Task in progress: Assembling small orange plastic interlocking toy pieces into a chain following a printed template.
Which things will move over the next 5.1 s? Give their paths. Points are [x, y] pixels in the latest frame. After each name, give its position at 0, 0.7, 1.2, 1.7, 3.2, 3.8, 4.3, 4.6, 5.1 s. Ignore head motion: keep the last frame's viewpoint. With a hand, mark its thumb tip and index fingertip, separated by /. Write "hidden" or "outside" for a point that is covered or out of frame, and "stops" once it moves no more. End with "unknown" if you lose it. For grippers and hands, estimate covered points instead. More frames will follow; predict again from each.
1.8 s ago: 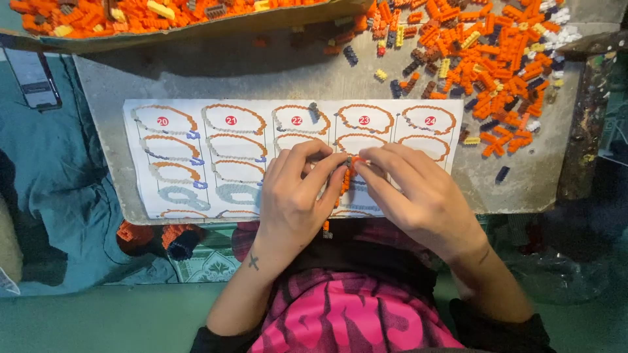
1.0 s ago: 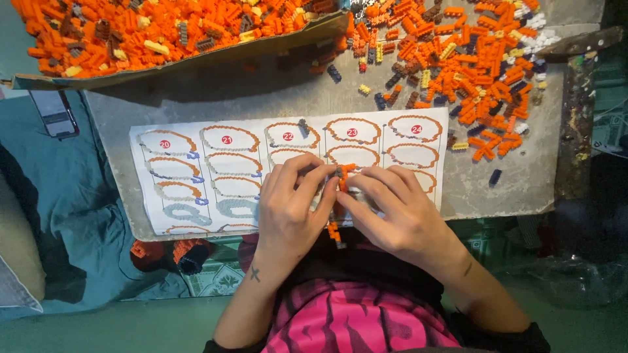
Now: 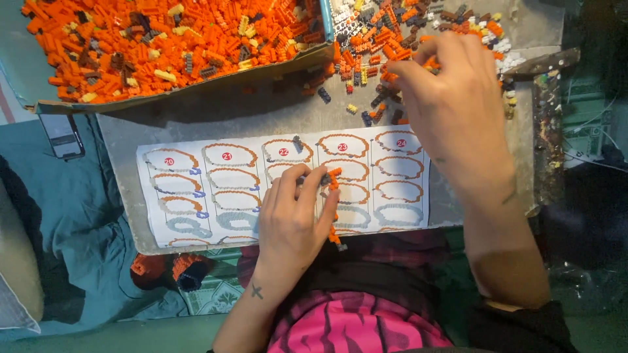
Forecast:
chain of orange and grey toy bricks: [332, 196] [326, 195] [323, 197] [323, 197] [323, 198] [316, 204] stops
small orange toy brick: hidden [405, 76] [354, 150] [337, 169] stops
left hand: [334, 189]/[322, 169] [334, 190]/[326, 171] [333, 190]/[327, 173] [332, 190]/[329, 171] [331, 190]/[331, 170] [325, 192]/[334, 173] [324, 190]/[331, 173] [324, 191]/[331, 174] [325, 187]/[335, 171]
right hand: [401, 72]/[396, 67] [400, 73]/[400, 74] [361, 156]/[360, 155] [346, 171]/[345, 167] [349, 171]/[340, 167] [350, 84]/[344, 90] [352, 72]/[346, 81] [331, 74]/[348, 81] [364, 163]/[366, 152]

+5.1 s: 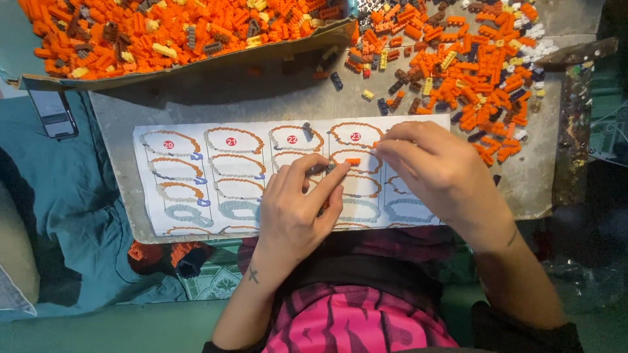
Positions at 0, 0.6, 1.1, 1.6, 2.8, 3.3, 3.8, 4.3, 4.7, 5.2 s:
chain of orange and grey toy bricks: [325, 201] [326, 200] [328, 199] [328, 200] [329, 201] [327, 202] [328, 203] [325, 187] [337, 179] [334, 179]
small orange toy brick: [353, 161] [354, 161] [355, 159] [354, 162] [354, 164] [352, 166] [354, 168] [357, 179] stops
short orange toy brick: [376, 145] [377, 149] [379, 153] [379, 160] [398, 148] stops
tiny orange toy brick: hidden hidden hidden hidden hidden hidden hidden [377, 170] [371, 179] [362, 182]
left hand: [335, 180]/[348, 163] [336, 180]/[348, 163] [337, 178]/[347, 160] [335, 180]/[345, 162] [338, 180]/[345, 164] [338, 181]/[341, 166] [335, 181]/[344, 168] [338, 190]/[349, 174] [348, 184]/[348, 183] [353, 184]/[348, 181]
right hand: [379, 156]/[383, 145] [386, 157]/[382, 154] [387, 159]/[384, 156] [386, 167]/[382, 160] [399, 154]/[406, 150] [404, 94]/[410, 92] [396, 137]/[398, 133] [386, 180]/[378, 172] [377, 194]/[376, 183] [366, 196]/[369, 186]

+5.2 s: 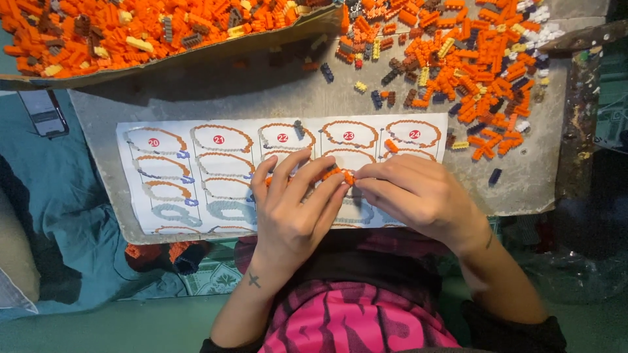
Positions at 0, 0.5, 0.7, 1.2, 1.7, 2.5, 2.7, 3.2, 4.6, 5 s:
chain of orange and grey toy bricks: [325, 176] [326, 175] [326, 174] [321, 180] [327, 182] [331, 190] [331, 191] stops
small orange toy brick: hidden hidden hidden hidden hidden hidden [369, 150] [369, 161] [358, 168] [358, 167]
left hand: [345, 180]/[339, 178] [345, 180]/[341, 177] [345, 181]/[340, 175] [344, 182]/[340, 178] [338, 189]/[339, 178] [337, 186]/[340, 176] [337, 185]/[340, 175] [337, 183]/[340, 173] [346, 184]/[350, 168] [346, 184]/[350, 169]
right hand: [358, 193]/[361, 183] [361, 189]/[361, 185] [358, 187]/[359, 183] [382, 138]/[389, 131] [416, 22]/[419, 22] [389, 111]/[388, 110] [384, 161]/[372, 150] [376, 172]/[372, 168] [362, 167]/[362, 171] [365, 166]/[362, 171]

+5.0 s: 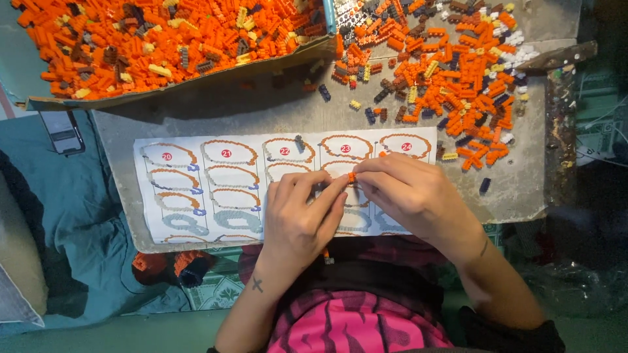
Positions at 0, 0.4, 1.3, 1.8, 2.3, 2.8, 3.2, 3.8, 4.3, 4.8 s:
right hand: [361, 175]/[359, 180] [361, 175]/[357, 180] [364, 151]/[368, 144] [342, 76]/[362, 80] [363, 182]/[366, 175] [368, 179]/[366, 173] [367, 180]/[367, 174] [361, 177]/[361, 179] stops

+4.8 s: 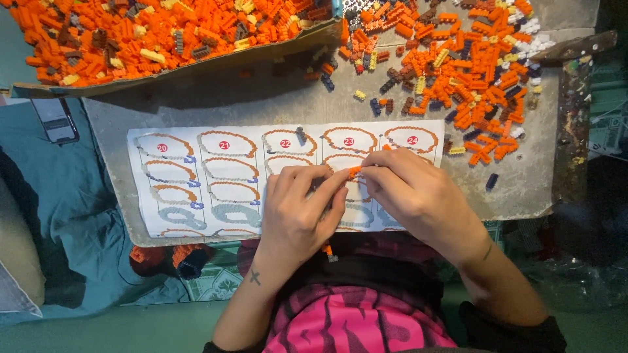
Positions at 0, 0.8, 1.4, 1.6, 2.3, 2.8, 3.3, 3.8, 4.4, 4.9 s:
short orange toy brick: [387, 148] [387, 148] [387, 148] [387, 148] [387, 148] [387, 148] [386, 147] [370, 169] [366, 172] [364, 172]
right hand: [366, 170]/[367, 176] [364, 174]/[366, 177] [365, 171]/[366, 177] [366, 171]/[365, 175] [364, 166]/[365, 174] [362, 170]/[359, 171] [388, 145]/[387, 143] [378, 166]/[372, 168] [374, 172]/[370, 175] [370, 170]/[365, 168]

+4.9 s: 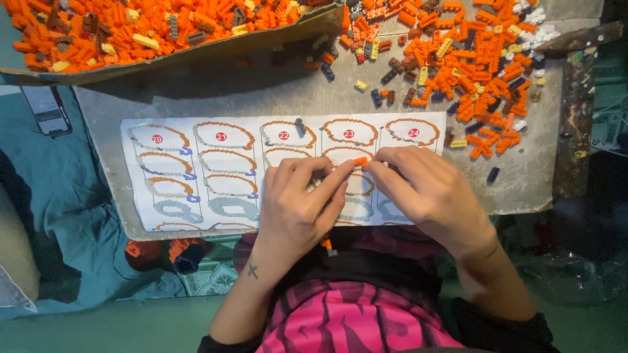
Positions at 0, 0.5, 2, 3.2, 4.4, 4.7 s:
right hand: [371, 163]/[366, 161] [377, 167]/[373, 162] [362, 126]/[363, 123] [395, 152]/[395, 151] [378, 159]/[374, 166] [379, 159]/[376, 167]

